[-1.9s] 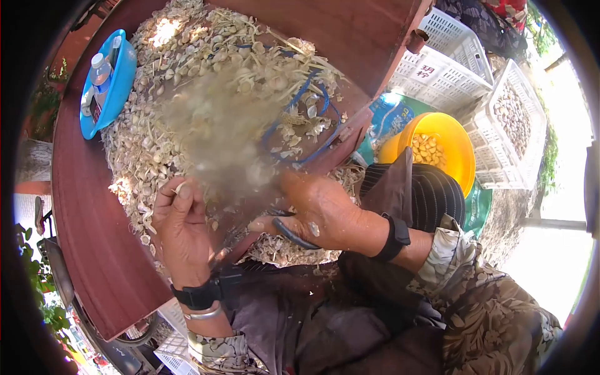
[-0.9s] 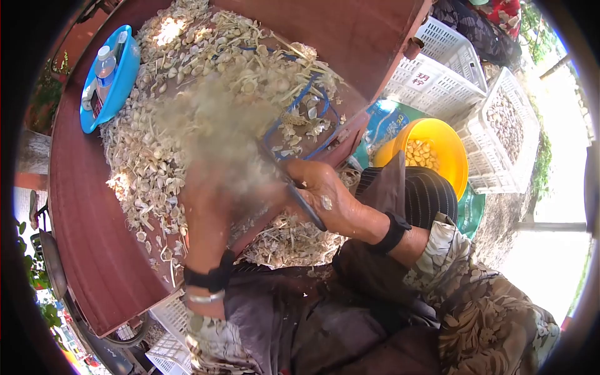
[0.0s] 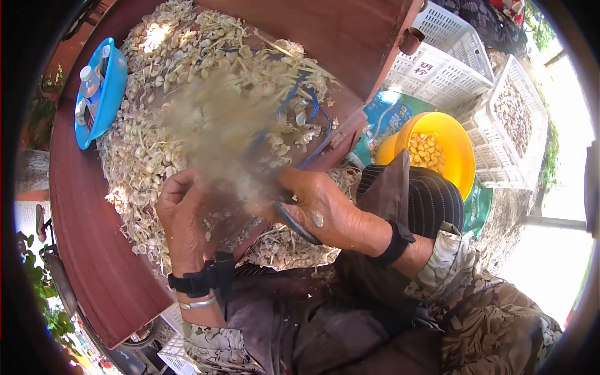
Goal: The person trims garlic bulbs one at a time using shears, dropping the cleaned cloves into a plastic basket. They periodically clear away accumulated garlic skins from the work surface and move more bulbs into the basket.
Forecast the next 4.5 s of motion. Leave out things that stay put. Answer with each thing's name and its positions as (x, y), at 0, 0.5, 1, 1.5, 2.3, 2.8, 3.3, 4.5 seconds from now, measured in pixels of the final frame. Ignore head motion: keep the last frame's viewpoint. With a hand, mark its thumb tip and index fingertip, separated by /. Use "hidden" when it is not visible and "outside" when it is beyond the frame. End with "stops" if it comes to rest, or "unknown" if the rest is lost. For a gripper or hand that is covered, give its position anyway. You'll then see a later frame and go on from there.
large metal shears: (267, 194) (271, 203) (283, 180) (269, 194) (262, 225) (279, 197) (276, 187) (260, 210)
garlic clove: (199, 178) (190, 208) hidden hidden hidden hidden hidden hidden
garlic clove: hidden hidden hidden (191, 165) (196, 216) (175, 350) hidden hidden
left hand: (199, 179)/(198, 170) (179, 208)/(179, 195) (212, 124)/(210, 122) (183, 171)/(185, 154) (187, 220)/(193, 205) (177, 351)/(171, 346) (208, 150)/(201, 145) (240, 247)/(230, 229)
right hand: (258, 216)/(285, 197) (260, 222)/(284, 201) (273, 195)/(292, 183) (266, 215)/(291, 188) (263, 245)/(279, 223) (254, 207)/(277, 216) (254, 207)/(287, 200) (239, 228)/(248, 247)

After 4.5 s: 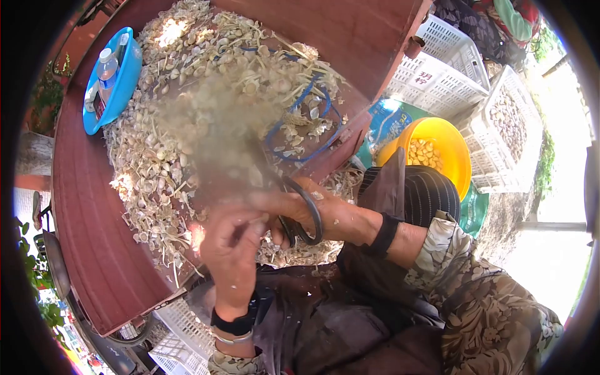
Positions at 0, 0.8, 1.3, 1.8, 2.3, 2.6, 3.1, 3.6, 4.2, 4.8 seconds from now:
large metal shears: (279, 186) (484, 152) (262, 254) (261, 192) (268, 162) (254, 202) (267, 197) (273, 187) (263, 222) (269, 251)
garlic clove: hidden (179, 171) (183, 250) (159, 319) hidden hidden hidden hidden hidden hidden
garlic clove: hidden hidden hidden hidden hidden (178, 184) (163, 217) (183, 186) hidden hidden
left hand: (256, 223)/(247, 206) (176, 172)/(178, 162) (189, 250)/(177, 229) (165, 328)/(159, 317) (196, 156)/(195, 151) (175, 192)/(171, 179) (156, 215)/(158, 203) (195, 182)/(193, 181) (201, 292)/(201, 284) (273, 281)/(265, 275)
right hand: (260, 200)/(264, 223) (457, 168)/(460, 160) (267, 281)/(289, 245) (261, 219)/(284, 192) (264, 173)/(280, 162) (252, 214)/(274, 187) (258, 213)/(279, 215) (258, 203)/(284, 199) (263, 236)/(269, 223) (281, 277)/(287, 275)

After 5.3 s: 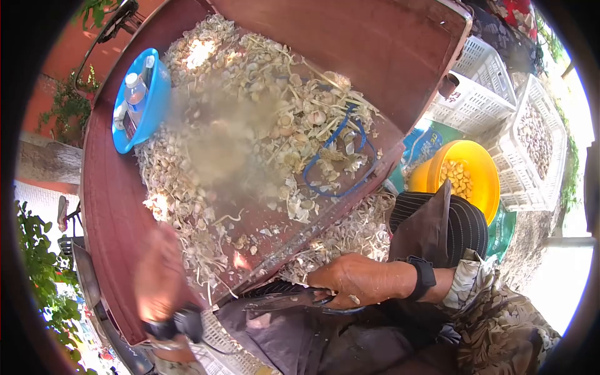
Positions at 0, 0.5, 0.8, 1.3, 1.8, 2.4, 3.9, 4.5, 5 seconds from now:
large metal shears: (302, 298) (300, 278) (300, 267) (300, 259) (303, 253) (307, 248) (298, 240) (289, 255) (301, 252)
garlic clove: hidden hidden hidden hidden (166, 210) (191, 227) (195, 208) hidden hidden
left hand: (145, 236)/(157, 229) (213, 194)/(208, 189) (191, 202)/(193, 204) (202, 193)/(198, 188) (165, 214)/(170, 205) (196, 225)/(190, 210) (191, 208)/(191, 201) (220, 261)/(214, 235) (245, 272)/(239, 254)
right hand: (325, 303)/(323, 287) (319, 289)/(314, 268) (320, 277)/(314, 258) (318, 273)/(316, 256) (317, 267)/(318, 255) (312, 263)/(317, 247) (303, 262)/(312, 236) (293, 275)/(306, 245) (285, 276)/(304, 272)

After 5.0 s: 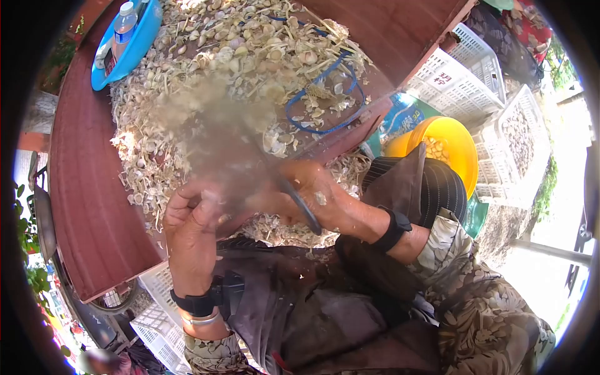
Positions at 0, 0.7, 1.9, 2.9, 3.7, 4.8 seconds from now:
large metal shears: (277, 178) (294, 144) (286, 152) (289, 302) (282, 322) outside
small garlic bulb: hidden hidden hidden (284, 333) (269, 347) (171, 366)
left hand: (209, 200)/(205, 179) (160, 292)/(154, 281) (176, 131)/(171, 129) (272, 328)/(276, 314) (262, 343)/(258, 335) (260, 340)/(259, 337)
right hand: (258, 203)/(278, 205) (282, 168)/(290, 174) (273, 169)/(291, 164) (279, 333)/(282, 324) (264, 346)/(267, 335) outside/(161, 349)

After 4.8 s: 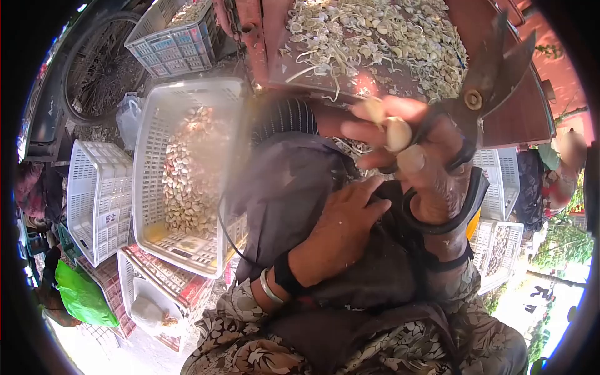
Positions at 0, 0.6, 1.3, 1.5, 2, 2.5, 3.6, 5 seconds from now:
large metal shears: (469, 108) (322, 146) (321, 140) (321, 147) (308, 147) (318, 159) (312, 164) (472, 110)
left hand: (366, 216)/(375, 210) (216, 266)/(213, 256) (191, 180)/(176, 173) (214, 166)/(214, 151) (213, 179)/(214, 178) (208, 189)/(208, 189) (230, 157)/(226, 144) (412, 55)/(411, 53)
right hand: (393, 149)/(384, 106) (294, 167)/(300, 160) (286, 154)/(290, 163) (277, 168)/(285, 170) (271, 165)/(279, 168) (277, 170)/(287, 180) (276, 180)/(281, 178) (472, 111)/(463, 123)

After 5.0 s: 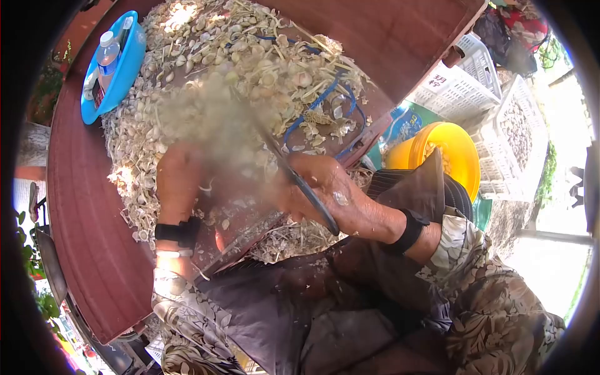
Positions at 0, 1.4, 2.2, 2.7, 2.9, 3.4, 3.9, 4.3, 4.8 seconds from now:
large metal shears: (286, 169) (281, 184) (289, 173) (286, 185) (281, 201) (286, 201) (274, 211) (283, 206) (289, 213)
garlic clove: hidden hidden hidden (203, 160) (212, 189) hidden hidden hidden hidden
left hand: (196, 158)/(197, 148) (161, 181)/(160, 172) (190, 149)/(190, 139) (206, 155)/(206, 149) (215, 192)/(212, 176) (277, 225)/(270, 205) (269, 244)/(262, 230) (187, 308)/(175, 290) (178, 336)/(176, 331)
right hand: (273, 197)/(295, 201) (276, 203)/(282, 230) (289, 188)/(278, 203) (287, 201)/(308, 175) (298, 209)/(308, 184) (281, 220)/(288, 209) (277, 224)/(273, 220) (267, 228)/(272, 226) (277, 221)/(289, 212)

